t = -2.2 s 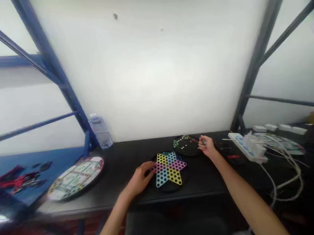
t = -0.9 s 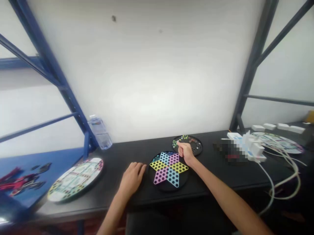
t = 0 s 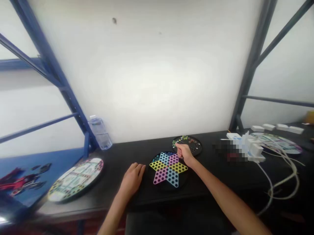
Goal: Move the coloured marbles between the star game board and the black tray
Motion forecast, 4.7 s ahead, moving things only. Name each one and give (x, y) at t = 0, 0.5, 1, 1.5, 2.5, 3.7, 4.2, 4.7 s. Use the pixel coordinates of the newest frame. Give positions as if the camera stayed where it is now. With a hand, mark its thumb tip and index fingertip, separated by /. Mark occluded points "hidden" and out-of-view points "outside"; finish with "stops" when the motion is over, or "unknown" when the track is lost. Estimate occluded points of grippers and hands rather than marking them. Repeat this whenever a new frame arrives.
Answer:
right hand: (176, 144)/(182, 151) (176, 144)/(179, 152) (180, 143)/(182, 150) (179, 144)/(182, 152) (179, 144)/(180, 151) (183, 160)/(180, 157) (195, 144)/(194, 143) (195, 143)/(195, 140)

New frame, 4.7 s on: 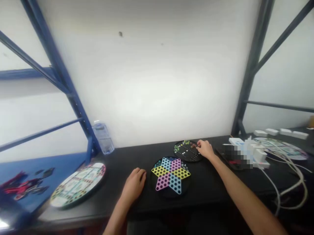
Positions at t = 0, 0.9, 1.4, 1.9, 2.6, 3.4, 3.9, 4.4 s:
handful of red marbles: (195, 145) (195, 145) (202, 143) hidden hidden hidden hidden hidden
right hand: (198, 147)/(198, 145) (196, 147)/(197, 145) (201, 138)/(199, 141) (197, 144)/(196, 142) unknown

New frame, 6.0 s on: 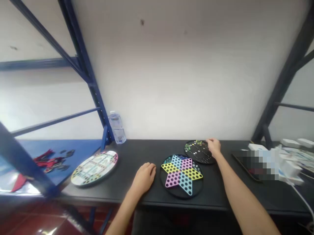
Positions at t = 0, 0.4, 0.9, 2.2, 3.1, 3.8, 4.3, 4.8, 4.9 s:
star-shaped Chinese checkers board: (182, 173) (182, 173) (182, 173) (182, 173) (173, 174) (176, 167) stops
left hand: (155, 168)/(156, 169) (155, 168)/(156, 169) (155, 168)/(156, 169) (157, 170)/(161, 164) (152, 181)/(157, 175) (166, 187)/(168, 184) (157, 183)/(161, 183) (158, 183)/(161, 186) (158, 183)/(161, 186)
right hand: (206, 140)/(206, 141) (198, 145)/(199, 145) unknown

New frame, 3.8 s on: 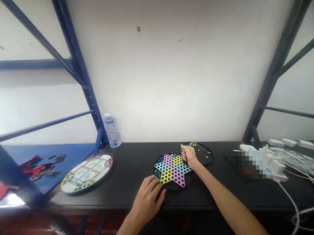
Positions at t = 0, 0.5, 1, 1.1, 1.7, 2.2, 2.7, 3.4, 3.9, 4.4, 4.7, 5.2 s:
left hand: (163, 190)/(165, 187) (154, 186)/(158, 186) (155, 186)/(158, 189) (155, 186)/(158, 189) (154, 186)/(157, 190) (155, 186)/(156, 190) (155, 187)/(156, 190) (155, 186)/(156, 190) (155, 186)/(157, 182) (157, 188)/(161, 177) stops
right hand: (182, 145)/(186, 152) (179, 149)/(181, 155) (182, 144)/(186, 151) (182, 144)/(186, 151) (183, 144)/(186, 151) (182, 144)/(185, 151) (184, 145)/(185, 151) (185, 149)/(183, 152) (186, 152)/(184, 150) (204, 145)/(202, 144) (209, 146)/(207, 145) (197, 144)/(196, 143)

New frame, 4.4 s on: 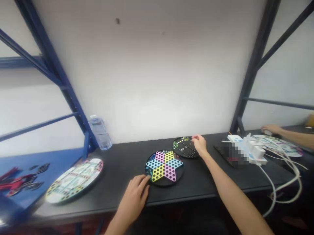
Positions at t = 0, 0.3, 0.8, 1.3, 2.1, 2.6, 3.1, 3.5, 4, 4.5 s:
right hand: (194, 140)/(192, 139) (199, 141)/(197, 139) (188, 139)/(187, 138) (188, 140)/(188, 139) (187, 137)/(189, 138) (186, 139)/(187, 139) (190, 134)/(192, 137) (181, 141)/(181, 140) (181, 145)/(178, 144) (180, 145)/(178, 144)

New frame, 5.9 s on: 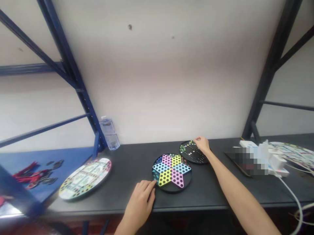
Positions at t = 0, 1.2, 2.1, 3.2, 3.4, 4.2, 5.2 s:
right hand: (194, 140)/(196, 140) (203, 134)/(200, 139) (201, 136)/(201, 137) (196, 142)/(196, 141) (196, 142)/(194, 141) (198, 135)/(196, 140) (191, 144)/(192, 141)

